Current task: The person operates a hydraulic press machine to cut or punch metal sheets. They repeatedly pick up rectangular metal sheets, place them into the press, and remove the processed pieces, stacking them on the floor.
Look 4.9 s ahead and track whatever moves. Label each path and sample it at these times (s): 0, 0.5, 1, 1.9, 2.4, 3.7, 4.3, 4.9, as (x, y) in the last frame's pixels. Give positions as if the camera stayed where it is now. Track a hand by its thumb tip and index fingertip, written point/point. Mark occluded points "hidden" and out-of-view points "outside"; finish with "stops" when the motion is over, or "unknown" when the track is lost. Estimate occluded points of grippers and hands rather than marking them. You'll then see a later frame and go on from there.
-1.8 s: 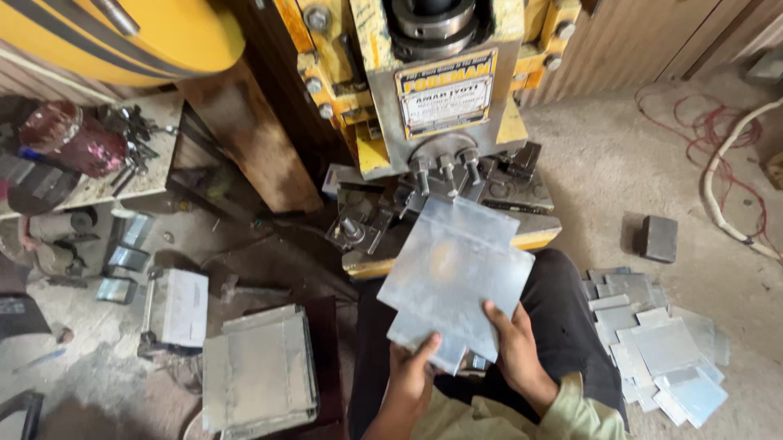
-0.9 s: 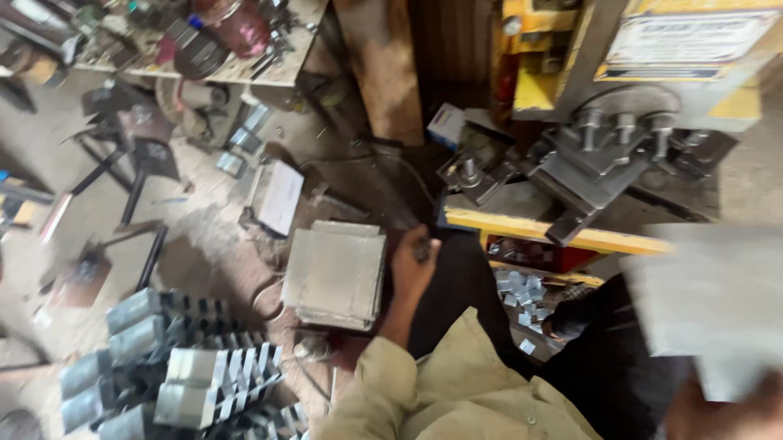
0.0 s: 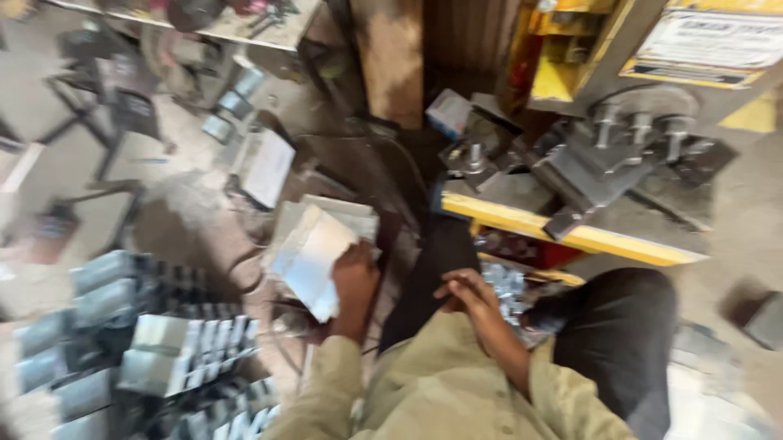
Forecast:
galvanized metal sheet: (313, 262) (488, 252) (586, 260) (555, 284) (591, 260) (615, 259) (561, 287) (595, 256)
left hand: (368, 265)/(367, 244) (380, 257)/(376, 251) (473, 295)/(451, 275) (495, 316)/(498, 305) (536, 277)/(539, 262) (542, 313)/(583, 280) (508, 318)/(514, 294) (547, 287)/(552, 270)
right hand: (456, 287)/(446, 283) (481, 354)/(483, 321) (598, 295)/(589, 281) (574, 327)/(582, 310) (624, 271)/(621, 252) (630, 257)/(638, 241) (586, 320)/(573, 304) (620, 273)/(612, 260)

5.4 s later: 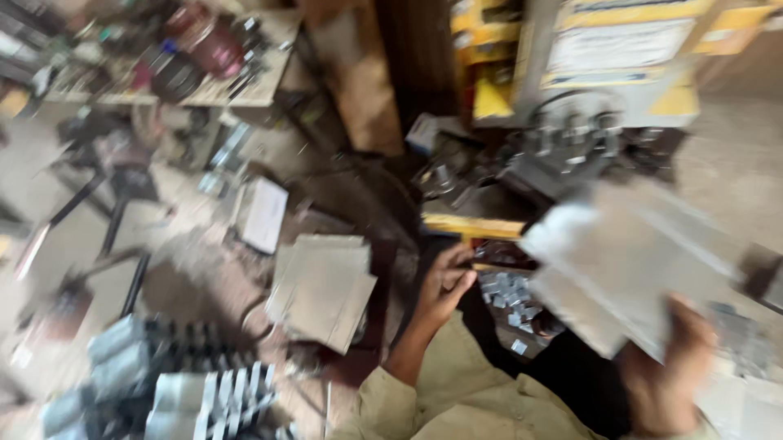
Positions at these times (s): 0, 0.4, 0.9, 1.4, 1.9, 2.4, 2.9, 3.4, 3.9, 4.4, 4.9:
galvanized metal sheet: (626, 269) (669, 311) (735, 377) outside stops
galvanized metal sheet: (327, 295) (313, 291) (395, 260) (539, 281) (575, 244) (571, 240) (531, 273) (541, 252) (550, 241) stops
left hand: (466, 277)/(459, 250) (369, 285)/(359, 270) (314, 285)/(313, 270) (431, 283)/(431, 271) (497, 322)/(503, 292) (517, 266)/(549, 252) (492, 327)/(490, 303) (516, 305)/(510, 274) (513, 277)/(513, 259) (516, 275)/(510, 255) (515, 273)/(504, 253)
right hand: (630, 333)/(660, 303) (611, 312)/(611, 303) (485, 325)/(468, 313) (540, 331)/(544, 318) (578, 259)/(574, 249) (583, 253)/(576, 241) (555, 311)/(567, 292) (591, 266)/(588, 248) (595, 243)/(590, 228) (617, 253)/(596, 235) (604, 268)/(616, 220)

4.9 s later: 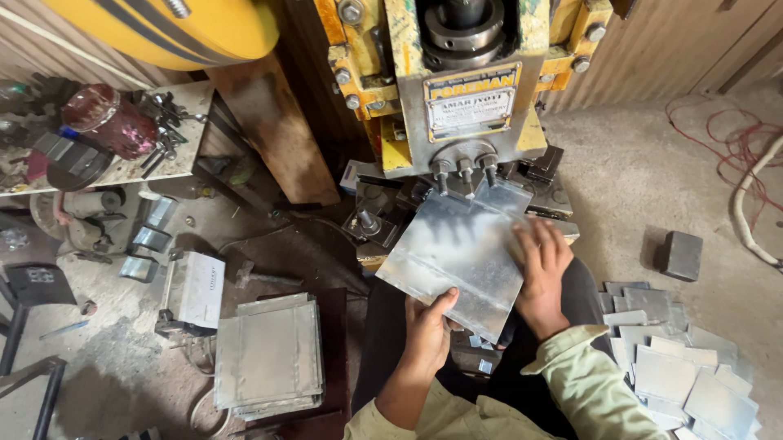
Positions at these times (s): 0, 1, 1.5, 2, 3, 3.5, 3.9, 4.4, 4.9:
galvanized metal sheet: (458, 257) (472, 244) (471, 253) (461, 273) (531, 258) hidden hidden hidden outside
galvanized metal sheet: (268, 356) (268, 356) (268, 356) (268, 356) (268, 356) (256, 346) (259, 350) (358, 298) (479, 278)
left hand: (451, 292)/(439, 276) (443, 296)/(464, 264) (452, 294)/(464, 279) (449, 331)/(445, 306) (413, 304)/(419, 285) (318, 305)/(299, 292) (319, 323)/(313, 309) (277, 335)/(266, 327) (385, 333)/(368, 330)
right hand: (525, 271)/(522, 228) (496, 252)/(502, 236) (534, 258)/(505, 245) (509, 291)/(507, 279) (574, 281)/(581, 264) (607, 325)/(619, 309) (522, 320)/(522, 309) (466, 351)/(453, 340) (519, 315)/(513, 296)

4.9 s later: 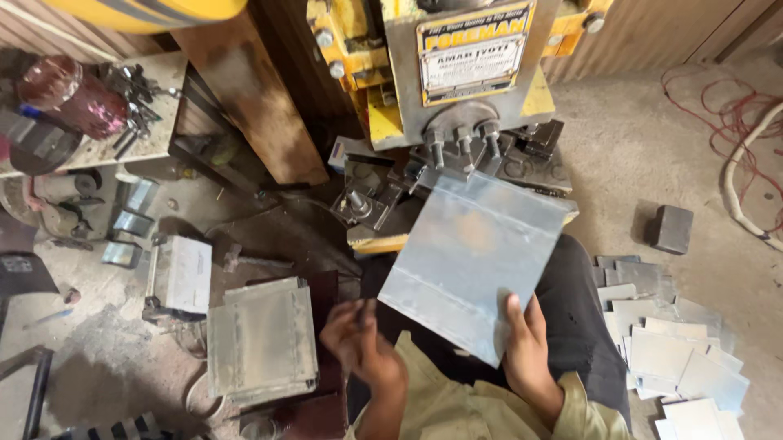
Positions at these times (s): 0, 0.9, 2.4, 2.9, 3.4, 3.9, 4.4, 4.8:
galvanized metal sheet: (472, 263) (462, 252) (446, 309) (472, 238) (473, 230) (450, 265) (463, 234) (465, 231)
left hand: (375, 322)/(357, 318) (431, 303)/(452, 270) (423, 356)/(447, 314) (457, 332)/(459, 276) (453, 276)/(469, 251) (423, 326)/(424, 301) (443, 278)/(449, 260) (443, 270)/(452, 252)
right hand: (513, 298)/(506, 278) (526, 265)/(489, 255) (498, 297)/(517, 259) (501, 252)/(500, 234) (502, 236)/(502, 220) (495, 296)/(487, 284) (510, 238)/(504, 223) (510, 229)/(506, 215)

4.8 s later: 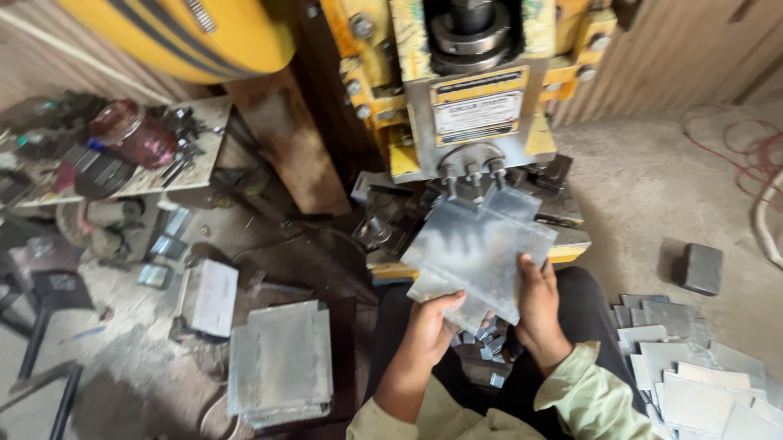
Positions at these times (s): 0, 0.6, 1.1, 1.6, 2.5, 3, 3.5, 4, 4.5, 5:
galvanized metal sheet: (480, 257) hidden hidden (720, 419) stops
galvanized metal sheet: (280, 358) (280, 358) (276, 325) (475, 313) (474, 261) (456, 297) (465, 268) (468, 262) (504, 293) (479, 251)
left hand: (459, 294)/(467, 276) (352, 316)/(327, 298) (302, 335)/(293, 327) (376, 337)/(368, 324) (442, 294)/(463, 273) (431, 350)/(432, 326) (457, 312)/(455, 288) (460, 299)/(461, 283) (426, 386)/(460, 351) (448, 306)/(468, 268)
right hand: (525, 256)/(521, 244) (635, 313)/(631, 305) (540, 330)/(534, 325) (502, 369)/(496, 347) (510, 271)/(513, 250) (503, 319)/(495, 304) (508, 270)/(501, 259) (545, 274)/(550, 237) (528, 330)/(547, 316) (510, 253)/(515, 240)

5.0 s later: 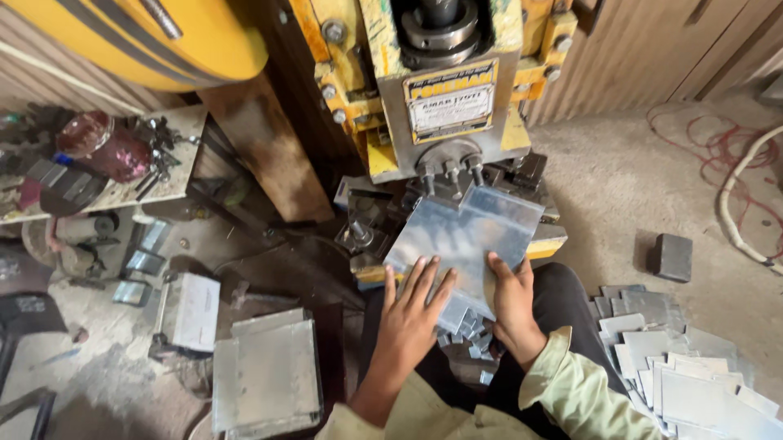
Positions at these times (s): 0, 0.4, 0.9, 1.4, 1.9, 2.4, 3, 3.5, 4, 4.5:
galvanized metal sheet: (462, 254) (464, 261) (468, 301) (456, 265) (463, 261) hidden hidden (696, 404) stops
galvanized metal sheet: (266, 378) (266, 378) (266, 378) (266, 378) (266, 378) (266, 378) (257, 353) (438, 306) (451, 275) (461, 275)
left hand: (435, 310)/(453, 272) (433, 299)/(453, 279) (440, 360)/(439, 339) (436, 304)/(439, 284) (436, 303)/(438, 278) (323, 334)/(300, 317) (296, 370)/(287, 350) (358, 334)/(350, 324) (423, 356)/(416, 330) (434, 312)/(459, 291)
right hand: (493, 256)/(497, 243) (523, 262)/(499, 253) (504, 333)/(511, 315) (501, 266)/(498, 250) (511, 265)/(509, 252) (652, 316)/(646, 306) (466, 335)/(458, 326) (462, 364)/(462, 338) (495, 282)/(487, 269) (519, 284)/(493, 275)

